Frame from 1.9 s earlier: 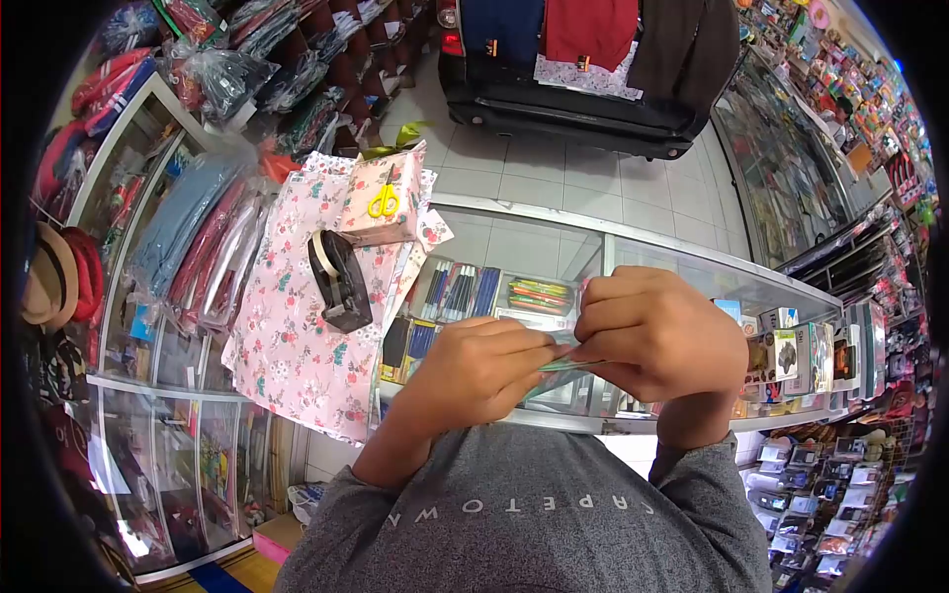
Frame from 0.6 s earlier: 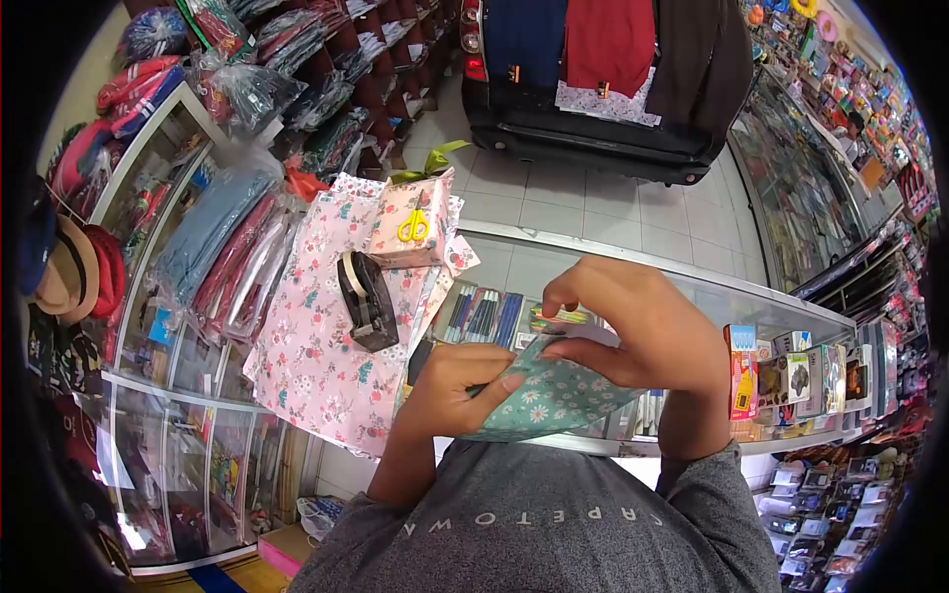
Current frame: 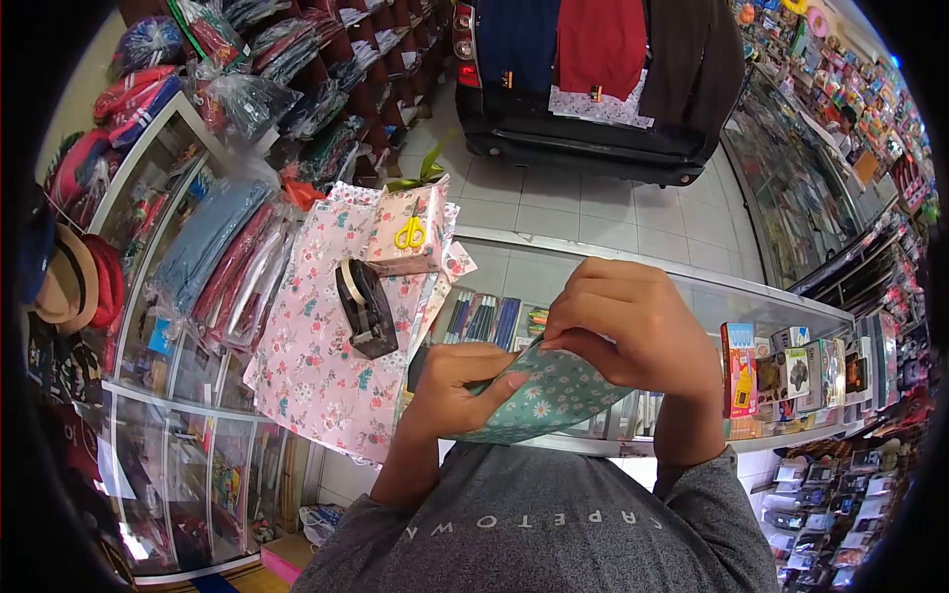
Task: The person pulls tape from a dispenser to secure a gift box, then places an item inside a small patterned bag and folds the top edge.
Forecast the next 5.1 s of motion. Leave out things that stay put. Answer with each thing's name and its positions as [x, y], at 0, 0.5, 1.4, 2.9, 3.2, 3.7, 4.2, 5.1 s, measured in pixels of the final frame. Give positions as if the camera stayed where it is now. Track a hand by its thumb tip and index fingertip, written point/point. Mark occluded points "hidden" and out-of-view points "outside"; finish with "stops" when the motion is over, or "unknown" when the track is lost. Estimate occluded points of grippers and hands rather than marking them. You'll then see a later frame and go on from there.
green daisy-patterned paper gift bag: [546, 397] [569, 393] [566, 394] [575, 395] [582, 389] [590, 400] [593, 394] [571, 347]
left hand: [522, 374]/[512, 375] [544, 376]/[536, 374] [554, 387]/[555, 367] [573, 393]/[561, 387] [580, 384]/[572, 377] [588, 399]/[577, 391] [578, 383]/[577, 373] [533, 315]/[514, 338]
right hand: [558, 347]/[564, 334] [580, 361]/[583, 345] [607, 391]/[616, 383] [596, 394]/[608, 380] [608, 385]/[613, 371] [627, 395]/[628, 376] [606, 380]/[615, 371] [603, 372]/[610, 343]

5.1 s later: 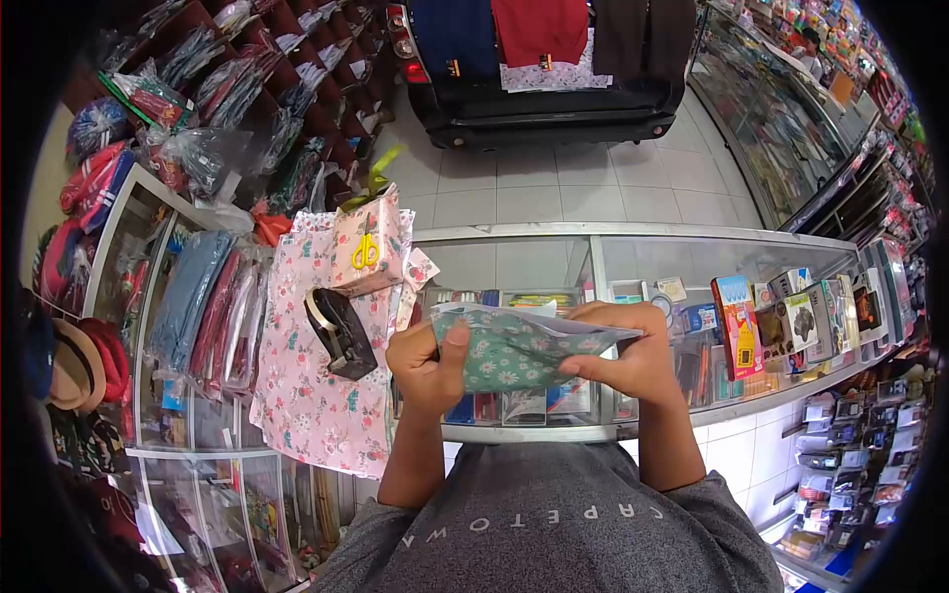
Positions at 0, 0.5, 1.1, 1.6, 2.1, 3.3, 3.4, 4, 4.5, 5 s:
green daisy-patterned paper gift bag: [519, 348] [521, 355] [517, 354] [506, 351] [479, 344] [458, 351] [462, 349] [470, 352] [475, 353] [477, 347]
left hand: [468, 323]/[462, 347] [466, 337]/[462, 355] [456, 324]/[454, 345] [442, 304]/[457, 305] [476, 361]/[373, 272] [509, 427]/[489, 371] [517, 432]/[500, 373] [527, 436]/[498, 383] [522, 420]/[475, 386] [510, 404]/[457, 388]
right hand: [559, 370]/[564, 336] [575, 340]/[582, 312] [581, 361]/[564, 305] [601, 418]/[565, 336] [545, 407]/[542, 322] [527, 450]/[493, 388] [526, 446]/[498, 377] [536, 427]/[527, 385] [544, 416]/[539, 388] [530, 402]/[542, 374]

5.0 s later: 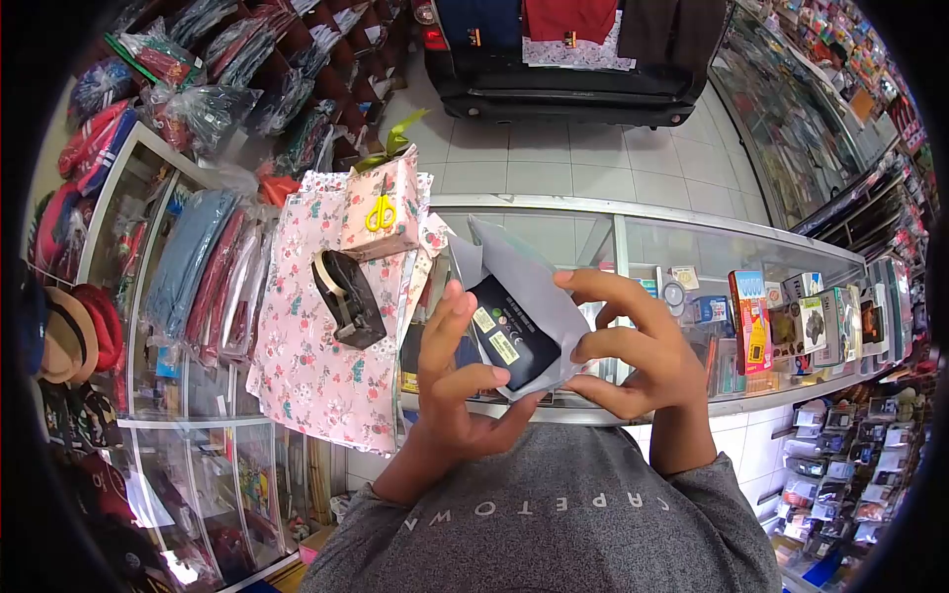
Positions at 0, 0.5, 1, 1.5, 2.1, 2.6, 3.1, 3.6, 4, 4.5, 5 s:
green daisy-patterned paper gift bag: [515, 320] [513, 311] [505, 309] [496, 308] [508, 301] [513, 319] [494, 315] [507, 331] [531, 350] [534, 346] [553, 356]
left hand: [542, 383]/[494, 364] [528, 363]/[423, 292] [523, 364]/[429, 303] [532, 410]/[434, 313] [500, 368]/[390, 266] [477, 297]/[474, 288] [450, 300]/[456, 288] [529, 346]/[519, 260] [516, 345]/[493, 333] [525, 350]/[515, 326] [515, 384]/[501, 352]
right hand: [568, 381]/[583, 352] [547, 366]/[581, 261] [531, 360]/[535, 328] [528, 370]/[527, 338] [538, 357]/[538, 327] [563, 354]/[558, 300] [538, 363]/[550, 325] [529, 374]/[539, 352] [523, 374]/[537, 347] [536, 374]/[553, 342] [521, 383]/[553, 321]

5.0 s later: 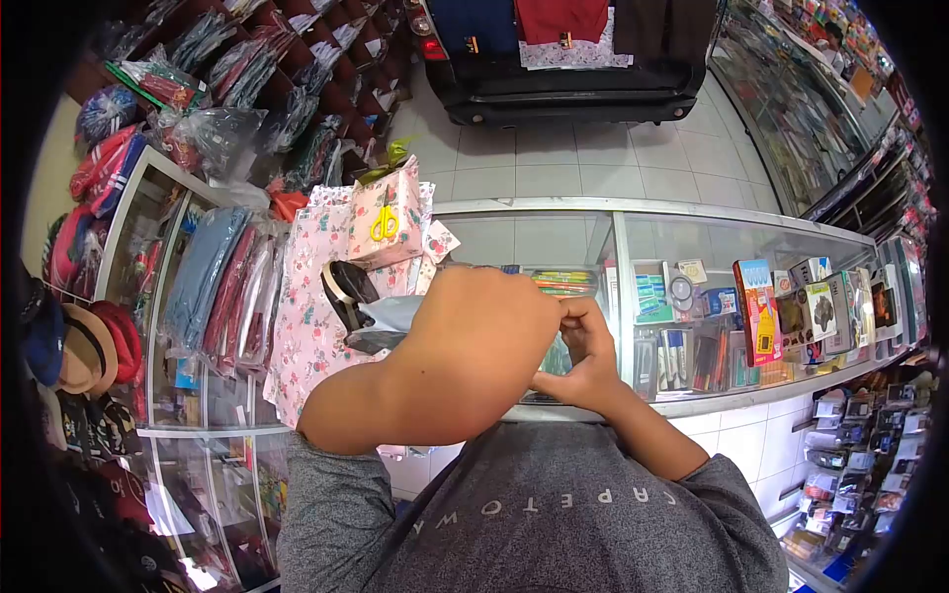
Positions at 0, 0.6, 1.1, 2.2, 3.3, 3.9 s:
green daisy-patterned paper gift bag: [546, 353] [517, 340] [519, 351] [522, 349] [527, 363] [553, 372]
left hand: [508, 380]/[493, 349] [520, 306]/[490, 239] [505, 346]/[501, 320] [509, 339]/[514, 321] [503, 356]/[493, 331] [523, 378]/[521, 357]
right hand: [518, 380]/[546, 319] [513, 386]/[540, 348] [514, 394]/[541, 349] [529, 364]/[539, 335] [545, 371]/[548, 362] [546, 382]/[549, 373]

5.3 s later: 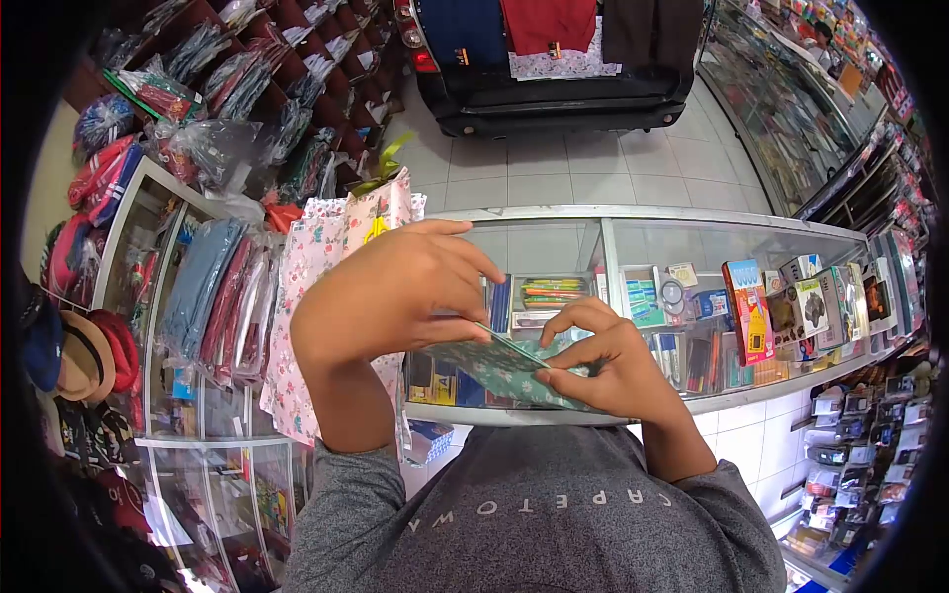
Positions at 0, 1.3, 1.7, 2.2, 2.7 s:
green daisy-patterned paper gift bag: [513, 368] [544, 334] [538, 355] [531, 374] [529, 362]
left hand: [475, 342]/[472, 326] [503, 302]/[492, 336] [502, 331]/[509, 327] [497, 353]/[513, 332] [487, 317]/[505, 320]
right hand: [548, 378]/[546, 371] [582, 298]/[587, 318] [570, 343]/[567, 322] [568, 356]/[564, 336] [558, 355]/[552, 333]

